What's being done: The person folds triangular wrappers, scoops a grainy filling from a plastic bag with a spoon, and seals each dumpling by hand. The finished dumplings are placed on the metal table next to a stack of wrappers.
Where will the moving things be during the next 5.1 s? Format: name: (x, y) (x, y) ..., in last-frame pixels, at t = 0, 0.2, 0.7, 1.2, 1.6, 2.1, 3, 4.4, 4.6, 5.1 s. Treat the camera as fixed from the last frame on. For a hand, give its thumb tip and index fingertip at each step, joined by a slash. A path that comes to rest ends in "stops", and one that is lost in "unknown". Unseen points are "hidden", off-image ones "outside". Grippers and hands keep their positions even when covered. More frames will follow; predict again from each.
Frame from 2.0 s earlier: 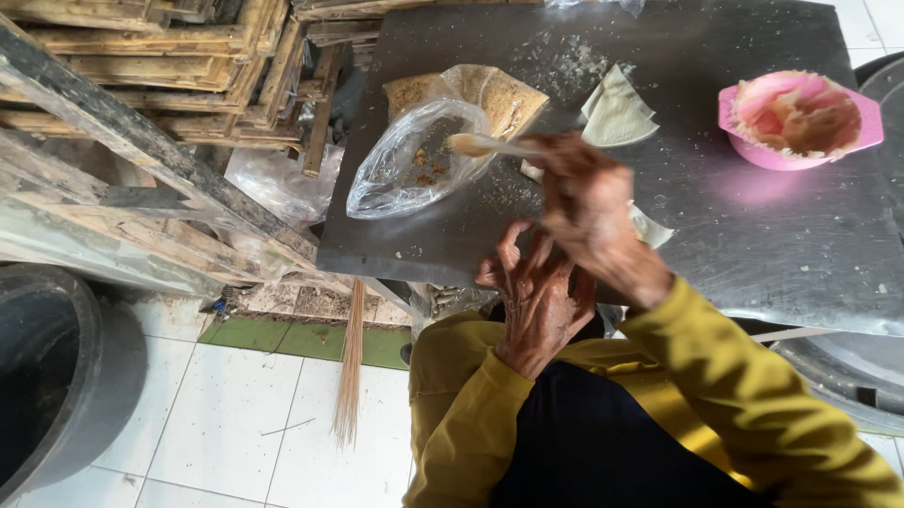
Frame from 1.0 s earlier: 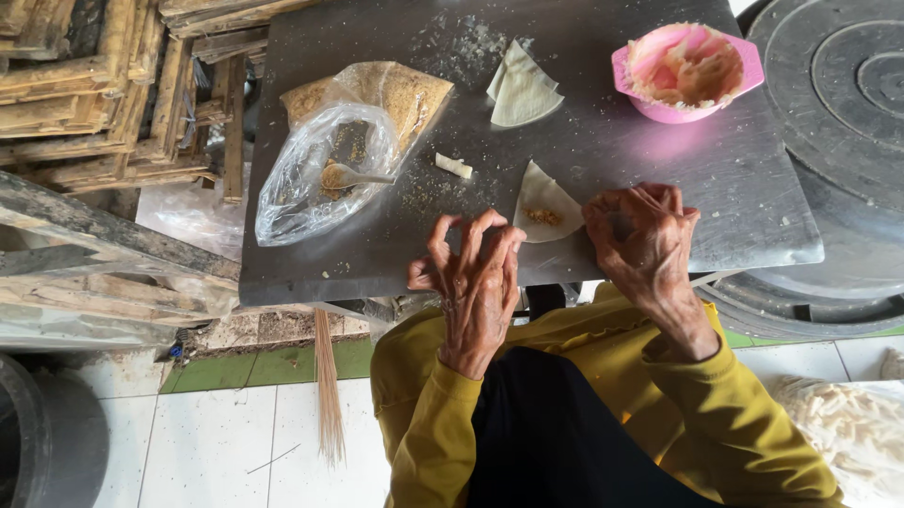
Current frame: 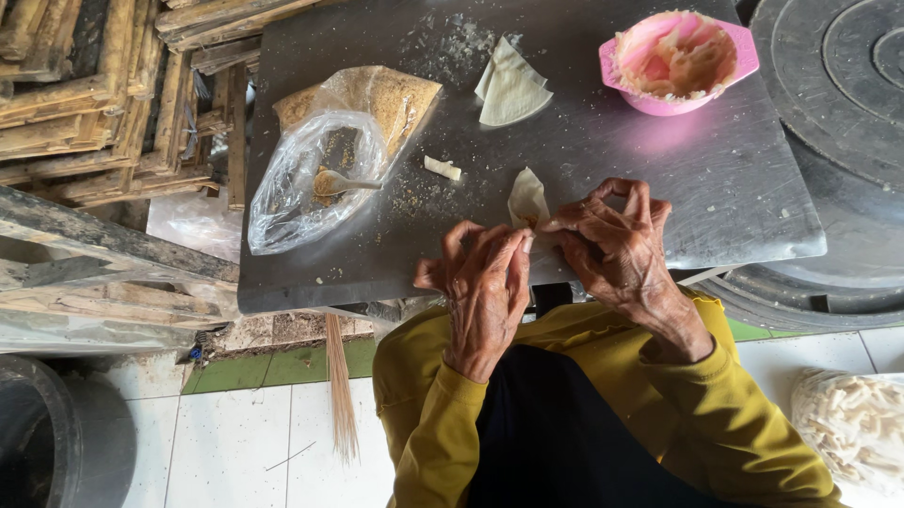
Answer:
left hand: (528, 247)/(525, 234) (530, 251)/(528, 237) (528, 247)/(525, 240) (526, 246)/(522, 231) (518, 233)/(522, 222) (525, 239)/(527, 227) (523, 233)/(528, 220) (521, 222)/(525, 210) stops
right hand: (561, 243)/(550, 230) (555, 243)/(550, 227) (548, 250)/(540, 230) (551, 248)/(540, 229) (557, 236)/(544, 214) (552, 238)/(541, 220) (544, 233)/(541, 218) (539, 221)/(540, 206) (539, 224)/(537, 206) (542, 212)/(534, 190)

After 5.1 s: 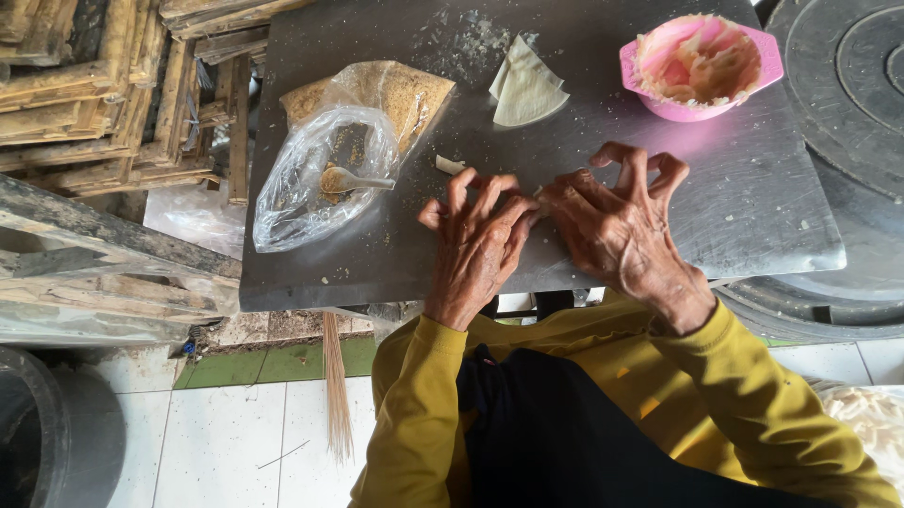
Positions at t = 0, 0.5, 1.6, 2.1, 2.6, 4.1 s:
small rolled dumpling: (451, 167) (451, 167) (451, 167) (451, 167) (451, 167) (423, 219)
triangular wrapper with filling: (541, 205) (536, 205) (531, 200) (530, 198) (526, 185) (445, 216)
left hand: (527, 224)/(531, 207) (525, 222)/(525, 207) (524, 214)/(523, 201) (511, 216)/(520, 191) (480, 194)/(473, 153) (244, 329)/(210, 324)
right hand: (551, 213)/(544, 190) (547, 219)/(541, 198) (548, 207)/(539, 188) (547, 201)/(542, 186) (551, 195)/(523, 181) (433, 226)/(426, 211)

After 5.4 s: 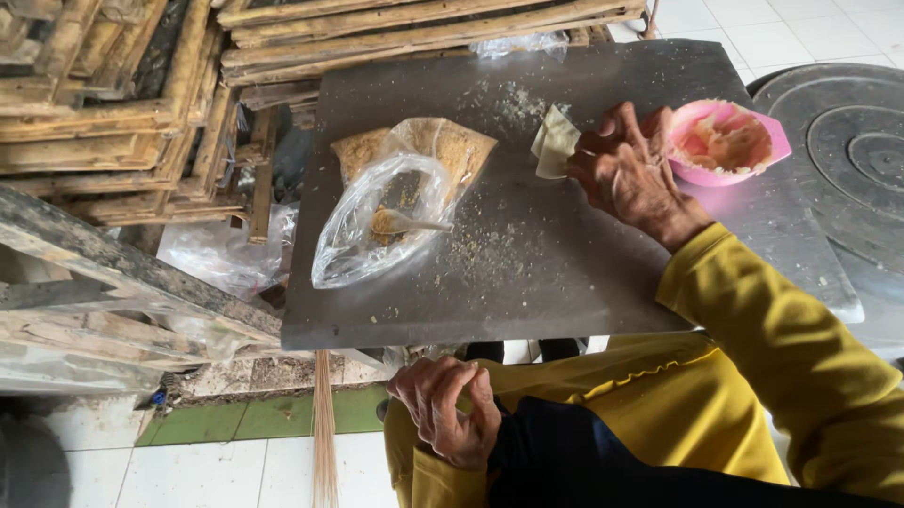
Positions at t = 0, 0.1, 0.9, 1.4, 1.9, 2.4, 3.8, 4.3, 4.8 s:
small plastic spoon: (407, 223) (407, 223) (407, 223) (407, 223) (407, 223) (408, 214) (459, 210) (619, 228) (600, 251)
triangular dough wrapper: (559, 145) (557, 137) (600, 104) (566, 229) (563, 264) stops
left hand: (483, 369)/(470, 362) (496, 347)/(482, 342) (575, 197)/(561, 189) (526, 211)/(532, 185) (368, 281)/(311, 282) (364, 252)/(344, 244) (355, 271)/(324, 265) (586, 303)/(576, 278) (555, 303)/(554, 294)
right hand: (574, 175)/(577, 166) (581, 172)/(582, 161) (651, 99)/(640, 103) (591, 254)/(586, 237) (529, 264)/(525, 240) (425, 210)/(424, 211) (500, 205)/(493, 203) (664, 228)/(656, 220) (642, 249)/(635, 239)

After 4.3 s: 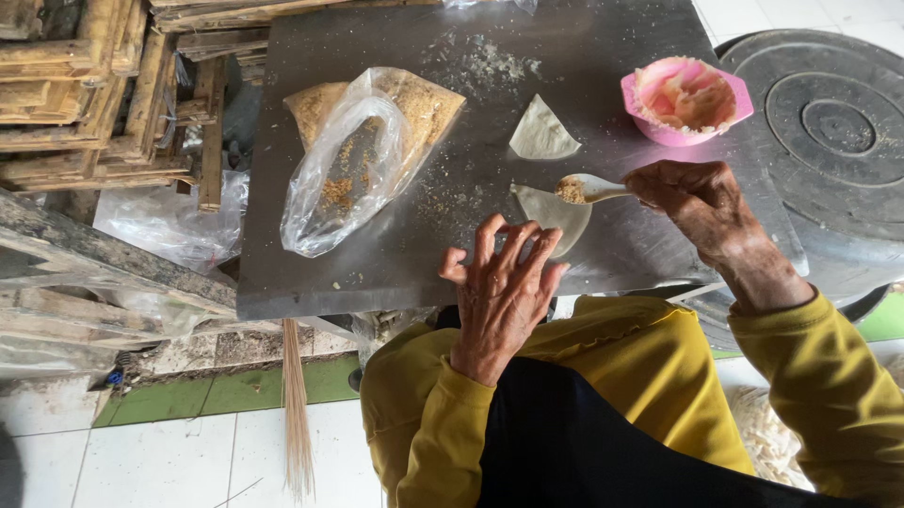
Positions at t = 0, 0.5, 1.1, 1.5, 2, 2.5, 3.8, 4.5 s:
small plastic spoon: (593, 189) (574, 214) (564, 225) (558, 224) (438, 148) (379, 183) stops
left hand: (561, 265)/(551, 240) (530, 267)/(529, 258) (518, 267)/(527, 256) (512, 270)/(524, 252) (509, 267)/(523, 251) (504, 269)/(518, 254) (543, 271)/(540, 254) (543, 275)/(535, 256)
right hand: (638, 187)/(629, 180) (616, 209)/(609, 200) (615, 224)/(602, 210) (626, 231)/(594, 218) (487, 160)/(464, 139) (583, 198)/(581, 188) (561, 258)/(558, 239) (552, 267)/(549, 244)

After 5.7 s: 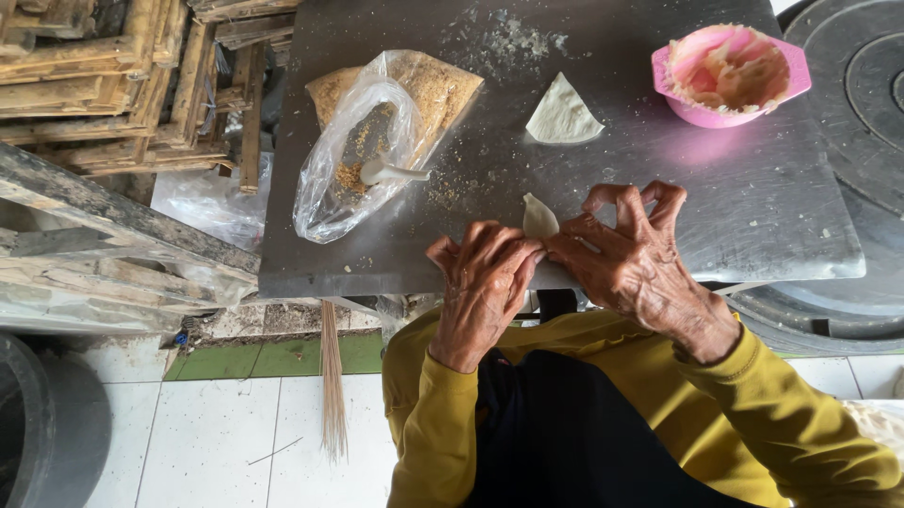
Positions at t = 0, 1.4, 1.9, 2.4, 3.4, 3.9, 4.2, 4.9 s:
triangular dough wrapper: (540, 223) (532, 224) (520, 221) (515, 222) (511, 223) (509, 228) (503, 225) (484, 200)
left hand: (540, 259)/(539, 245) (537, 253)/(531, 236) (533, 247)/(528, 229) (533, 248)/(529, 231) (523, 243)/(523, 227) (522, 244)/(522, 221) (514, 245)/(516, 207) (404, 269)/(368, 269)
right hand: (552, 263)/(547, 238) (551, 246)/(548, 231) (545, 237)/(542, 219) (540, 245)/(538, 225) (544, 237)/(536, 212) (545, 230)/(535, 210) (559, 231)/(539, 206) (508, 211)/(508, 157)

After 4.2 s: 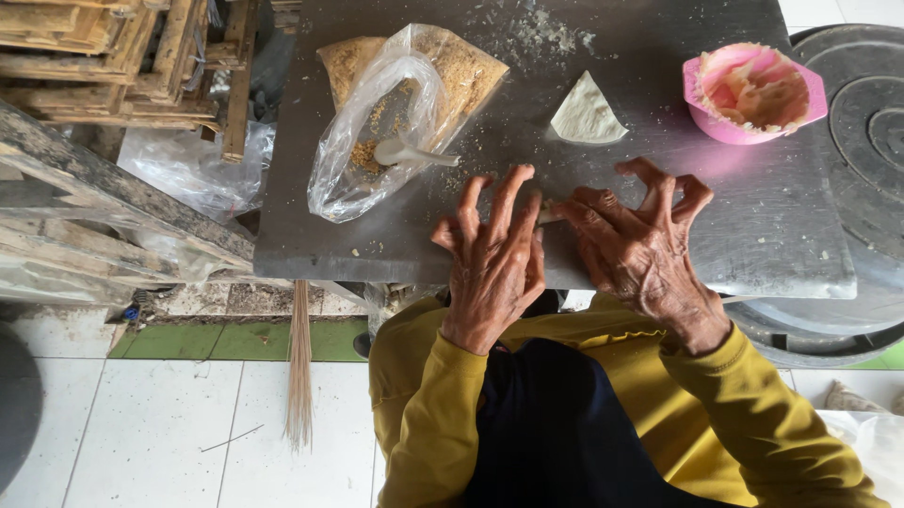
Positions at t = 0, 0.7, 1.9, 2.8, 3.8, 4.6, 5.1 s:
small plastic spoon: (412, 154) (412, 154) (412, 154) (412, 154) (412, 154) (390, 151) (405, 169)
triangular dough wrapper: (548, 213) (535, 182) (502, 304) hidden hidden hidden hidden
triangular dough wrapper: (586, 113) (586, 113) (586, 113) (586, 113) (547, 201) (548, 188) (548, 188)
left hand: (529, 239)/(536, 200) (416, 254)/(378, 251) (264, 317)/(229, 318) (302, 315)/(290, 297) (361, 232)/(291, 231) (342, 204)/(323, 195) (330, 213)/(321, 201)
right hand: (576, 229)/(560, 202) (525, 204)/(530, 150) (509, 323)/(511, 315) (607, 166)/(615, 141) (605, 228)/(541, 191) (429, 139)/(408, 145) (449, 161)/(439, 166)

